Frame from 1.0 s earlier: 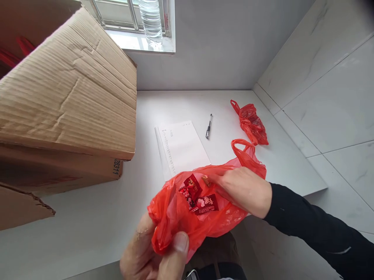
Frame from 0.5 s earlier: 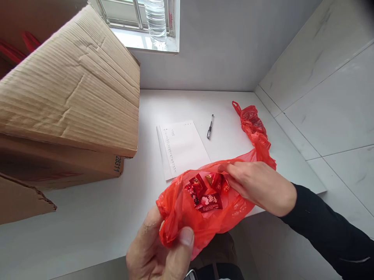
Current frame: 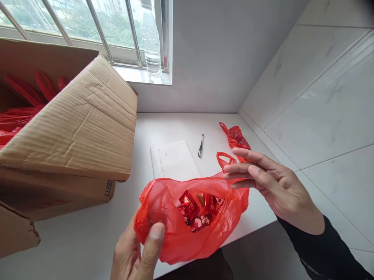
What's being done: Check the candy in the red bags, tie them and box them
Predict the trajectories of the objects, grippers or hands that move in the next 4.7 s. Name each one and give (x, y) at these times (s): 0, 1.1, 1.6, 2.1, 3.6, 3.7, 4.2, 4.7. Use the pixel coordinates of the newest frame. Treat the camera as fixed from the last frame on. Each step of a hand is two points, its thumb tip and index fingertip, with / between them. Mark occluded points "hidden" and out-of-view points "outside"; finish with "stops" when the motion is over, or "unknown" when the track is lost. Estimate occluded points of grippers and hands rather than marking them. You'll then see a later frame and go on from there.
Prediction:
red plastic bag of candy: (193, 216) (213, 214) (200, 237) (190, 247) (168, 229) (168, 229) (167, 228) (162, 222)
left hand: (161, 224)/(164, 205) (199, 207)/(194, 220) (173, 198)/(190, 213) (230, 240)/(215, 210) (154, 201)/(164, 180) (154, 200)/(163, 179) (148, 220)/(150, 191) (111, 250)/(124, 226)

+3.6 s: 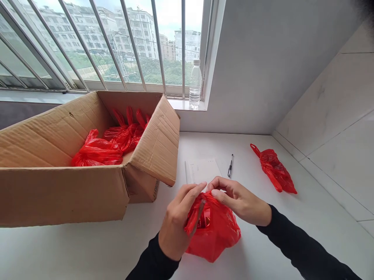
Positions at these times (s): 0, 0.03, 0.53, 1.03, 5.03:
red plastic bag of candy: (212, 227) (211, 227) (210, 227) (202, 225) (117, 154)
left hand: (198, 202)/(209, 186) (198, 201)/(208, 185) (193, 216)/(198, 192) (164, 233)/(173, 217) unknown
right hand: (212, 190)/(212, 198) (213, 188)/(212, 196) (214, 187)/(212, 193) (230, 195)/(228, 199) (282, 165)/(281, 164)

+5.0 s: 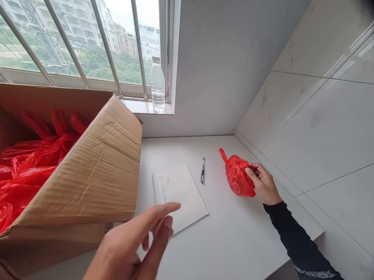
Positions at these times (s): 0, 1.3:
red plastic bag of candy: (240, 176) (193, 267)
right hand: (248, 169)/(246, 168) (213, 226)/(213, 228)

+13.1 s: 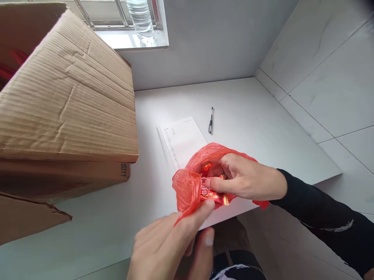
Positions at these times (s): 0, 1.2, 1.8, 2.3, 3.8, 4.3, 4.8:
red plastic bag of candy: (210, 173) (207, 171) (204, 169) (206, 169) (199, 171) (199, 171) (203, 168)
dark red candy packet with gold edges: (214, 189) (197, 195) (195, 197) (193, 197) (197, 190) (198, 191) (201, 189)
left hand: (203, 227)/(204, 204) (188, 194)/(189, 217) (197, 194)/(194, 212) (193, 194)/(191, 207) (185, 189)/(187, 219) (183, 188)/(188, 220) (185, 190)/(191, 218)
right hand: (208, 187)/(197, 182) (205, 186)/(210, 193) (204, 192)/(209, 195) (209, 174)/(215, 205) (200, 186)/(201, 198) (202, 188)/(205, 198) (202, 186)/(207, 199)

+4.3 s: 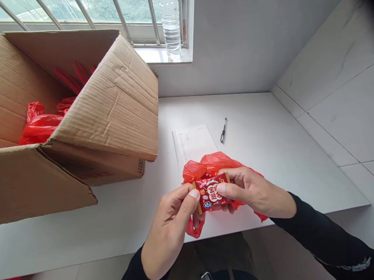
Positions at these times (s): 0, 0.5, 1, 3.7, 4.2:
red plastic bag of candy: (214, 174) (217, 172) (216, 171) (212, 200) (224, 205)
left hand: (198, 188)/(200, 218) (200, 190)/(202, 217) (201, 188)/(203, 216) (176, 197)/(183, 188) (190, 197)/(200, 193)
right hand: (217, 190)/(217, 200) (217, 188)/(219, 202) (218, 192)/(221, 202) (212, 170)/(224, 182) (239, 191)/(232, 189)

